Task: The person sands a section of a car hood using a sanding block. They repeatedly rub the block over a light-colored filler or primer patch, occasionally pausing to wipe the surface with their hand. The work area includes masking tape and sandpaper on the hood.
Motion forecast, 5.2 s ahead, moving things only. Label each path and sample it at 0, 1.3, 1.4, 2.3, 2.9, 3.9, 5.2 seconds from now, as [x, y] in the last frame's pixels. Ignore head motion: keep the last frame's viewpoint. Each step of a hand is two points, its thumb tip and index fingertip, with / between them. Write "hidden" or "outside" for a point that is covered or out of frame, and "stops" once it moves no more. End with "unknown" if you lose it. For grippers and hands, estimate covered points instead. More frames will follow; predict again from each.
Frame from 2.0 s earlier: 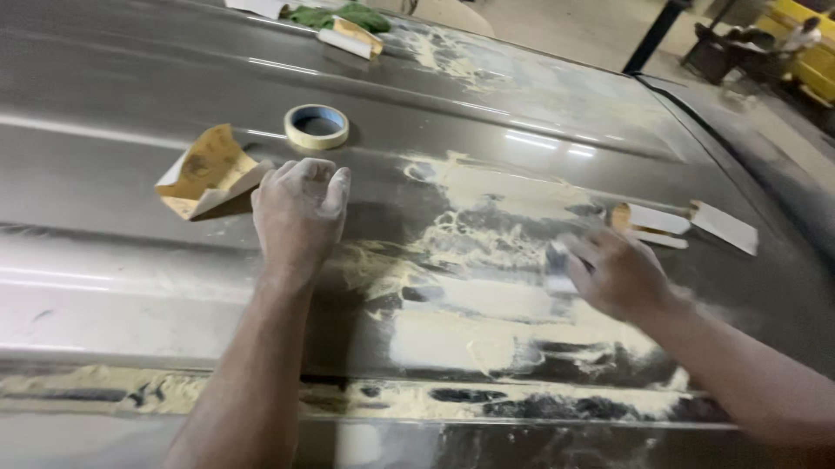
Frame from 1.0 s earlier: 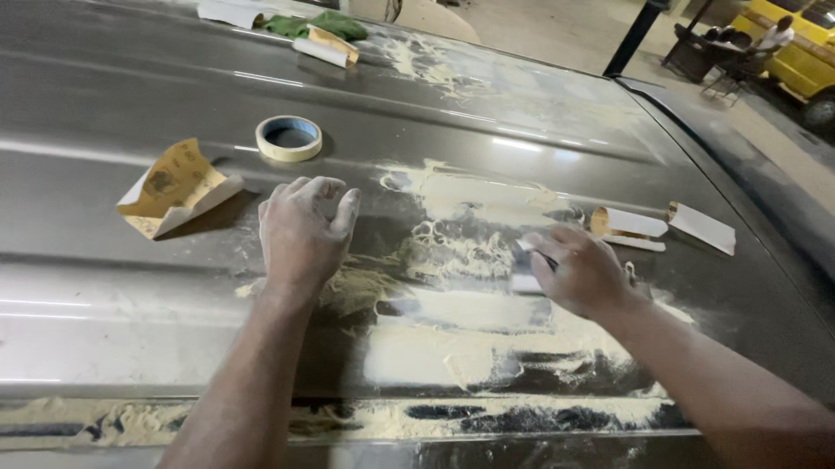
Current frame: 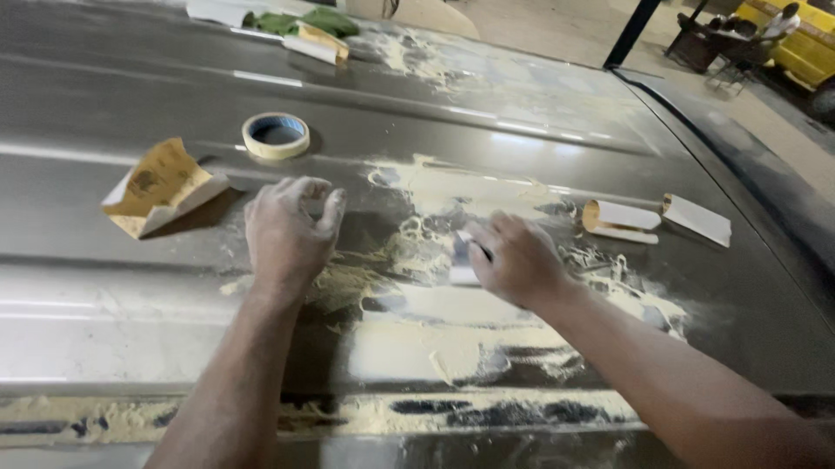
black sanding block wrapped in white sandpaper: [488, 263] [459, 269] [449, 256] [439, 275] [431, 265] [441, 269] [437, 262]
left hand: [338, 194]/[327, 194] [336, 194]/[324, 192] [338, 196]/[326, 194] [333, 193]/[321, 190] [330, 192]/[320, 187] [364, 229]/[346, 247] [402, 287]/[422, 231]
right hand: [476, 257]/[476, 239] [440, 257]/[438, 233] [437, 250]/[436, 226] [418, 256]/[420, 241] [415, 248]/[421, 227] [414, 257]/[446, 283] [457, 306]/[451, 240]

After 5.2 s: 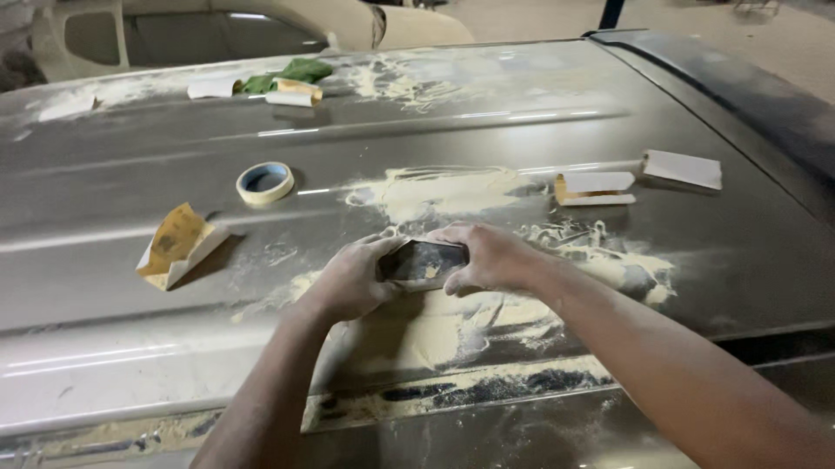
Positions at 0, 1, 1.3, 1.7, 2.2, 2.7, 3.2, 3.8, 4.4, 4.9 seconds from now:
black sanding block wrapped in white sandpaper: [423, 263] [425, 272] [426, 266] [431, 255] [453, 246] [470, 244] [469, 260] [451, 254] [437, 261] [539, 247]
left hand: [394, 292]/[404, 238] [376, 282]/[399, 235] [379, 275]/[401, 232] [391, 275]/[415, 229] [413, 270]/[432, 230] [425, 259]/[447, 223] [434, 270]/[452, 236] [416, 282]/[433, 234] [406, 281]/[420, 241] [456, 339]/[403, 277]
right hand: [448, 299]/[434, 241] [437, 292]/[423, 238] [442, 274]/[421, 224] [468, 266]/[435, 225] [477, 279]/[462, 224] [484, 269]/[472, 213] [494, 275]/[484, 231] [486, 273]/[466, 235] [461, 283]/[462, 253] [582, 261]/[543, 251]

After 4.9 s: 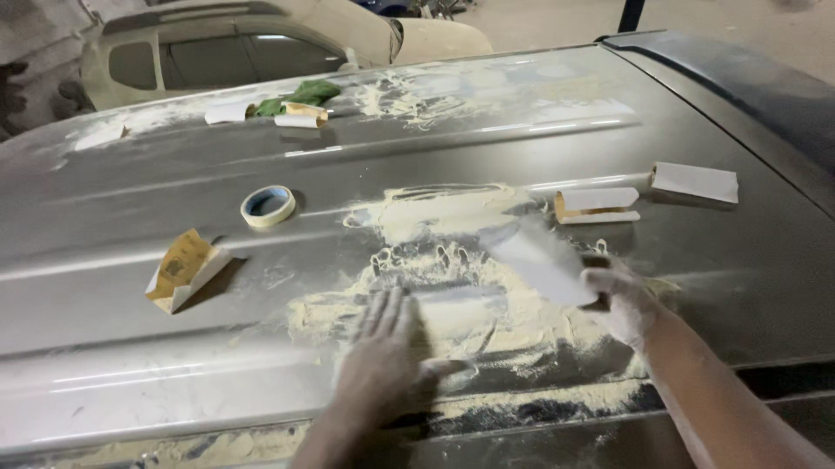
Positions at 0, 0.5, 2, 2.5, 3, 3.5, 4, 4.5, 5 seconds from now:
black sanding block wrapped in white sandpaper: [543, 264] [562, 237] [525, 239] [526, 263] [497, 314] [503, 311] [496, 306] [495, 300] [501, 300]
left hand: [455, 361]/[404, 297] [545, 368]/[494, 293] [432, 345]/[368, 310] [461, 347]/[413, 303] [282, 260]/[259, 255] [251, 238]/[243, 237] [280, 236]/[267, 235] stops
right hand: [586, 280]/[549, 268] [606, 257]/[563, 244] [561, 253]/[540, 251] [552, 286]/[547, 275] [503, 354]/[503, 279] [484, 337]/[473, 299] [474, 327]/[468, 306] [471, 327]/[461, 274] [471, 331]/[468, 286]

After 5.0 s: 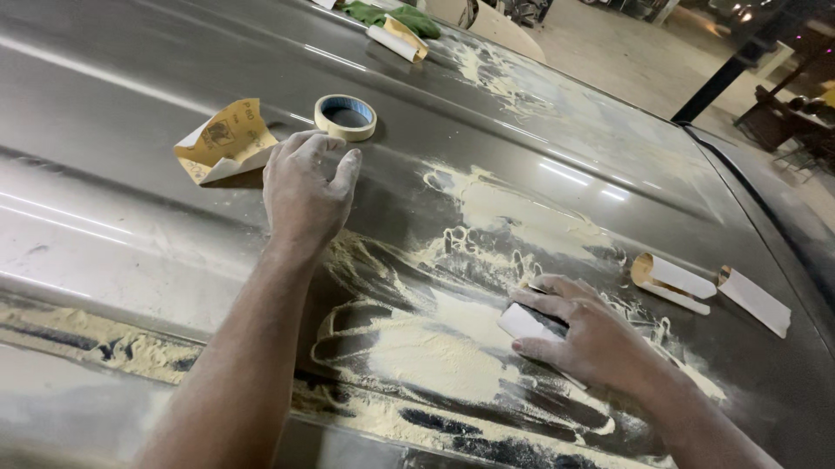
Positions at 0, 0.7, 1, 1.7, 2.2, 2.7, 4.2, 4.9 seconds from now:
black sanding block wrapped in white sandpaper: [551, 334] [540, 320] [525, 291] [513, 284] [551, 307] [565, 313] [585, 316] [534, 291]
left hand: [355, 155]/[340, 146] [363, 158]/[349, 151] [372, 169]/[357, 157] [383, 168]/[367, 156] [371, 166]/[356, 154] [381, 159]/[369, 151] [404, 168]/[390, 157] [410, 172]/[399, 168]
right hand: [511, 352]/[515, 303] [515, 310]/[513, 305] [498, 289]/[501, 281] [496, 291]/[502, 284] [511, 304]/[512, 295] [542, 315]/[539, 304] [566, 319]/[575, 301] [514, 297]/[525, 289]

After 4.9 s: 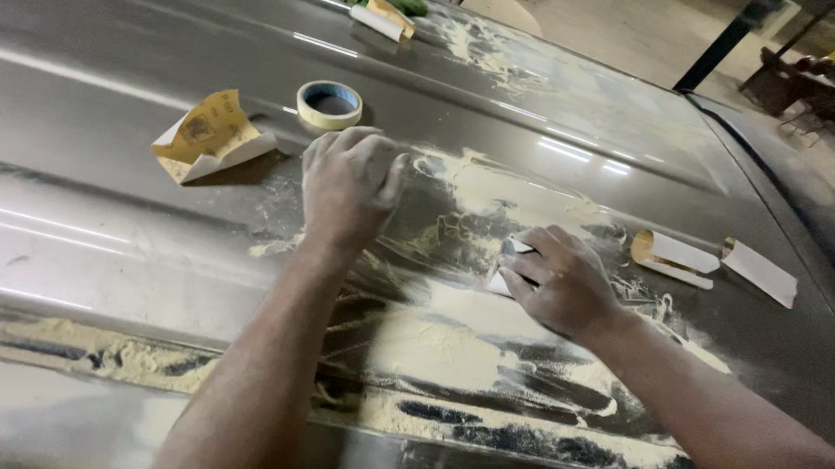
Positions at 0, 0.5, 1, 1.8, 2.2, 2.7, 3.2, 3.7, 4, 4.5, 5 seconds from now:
black sanding block wrapped in white sandpaper: [531, 272] [563, 296] [543, 282] [502, 270] [505, 275] [521, 295] [506, 267] [536, 298] [520, 285] [489, 299] [457, 256]
left hand: [397, 157]/[386, 153] [368, 142]/[356, 137] [386, 144]/[377, 139] [396, 151]/[388, 150] [380, 141]/[374, 140] [379, 139]/[374, 137] [387, 148]/[379, 148] [387, 143]/[379, 143] [394, 141]/[386, 142] [402, 147]/[395, 147] [392, 150]/[382, 149]
right hand: [511, 279]/[522, 271] [524, 289]/[527, 280] [523, 291]/[527, 280] [483, 280]/[492, 273] [480, 277]/[490, 264] [483, 292]/[487, 283] [489, 273]/[494, 264] [502, 292]/[499, 279] [484, 282]/[491, 272] [458, 290]/[465, 287] [447, 261]/[463, 262]

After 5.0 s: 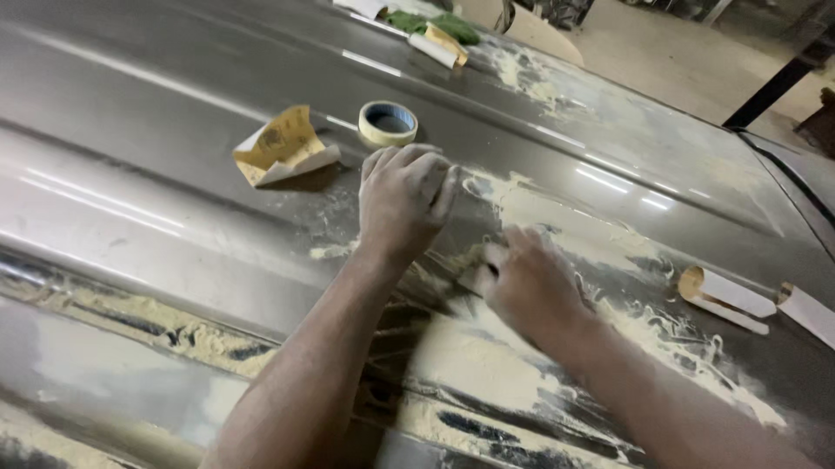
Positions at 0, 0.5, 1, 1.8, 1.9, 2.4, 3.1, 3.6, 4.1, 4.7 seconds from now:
black sanding block wrapped in white sandpaper: [501, 278] [513, 301] [498, 284] [525, 338] [500, 320] [503, 326] [629, 361] [649, 352] [655, 341] [648, 319]
left hand: [449, 171]/[439, 170] [440, 162]/[435, 159] [458, 172]/[451, 170] [431, 157]/[425, 160] [442, 160]/[437, 160] [439, 172]/[433, 172] [424, 208]/[417, 206] [596, 433]/[547, 329] [527, 395]/[468, 351] [594, 423]/[552, 336]
right hand: [491, 282]/[506, 284] [481, 289]/[495, 290] [478, 286]/[493, 287] [491, 367]/[475, 320] [470, 343]/[466, 318] [488, 355]/[472, 314] [595, 372]/[585, 338] [664, 327]/[624, 297] [681, 309]/[640, 298] [681, 293]/[647, 287]

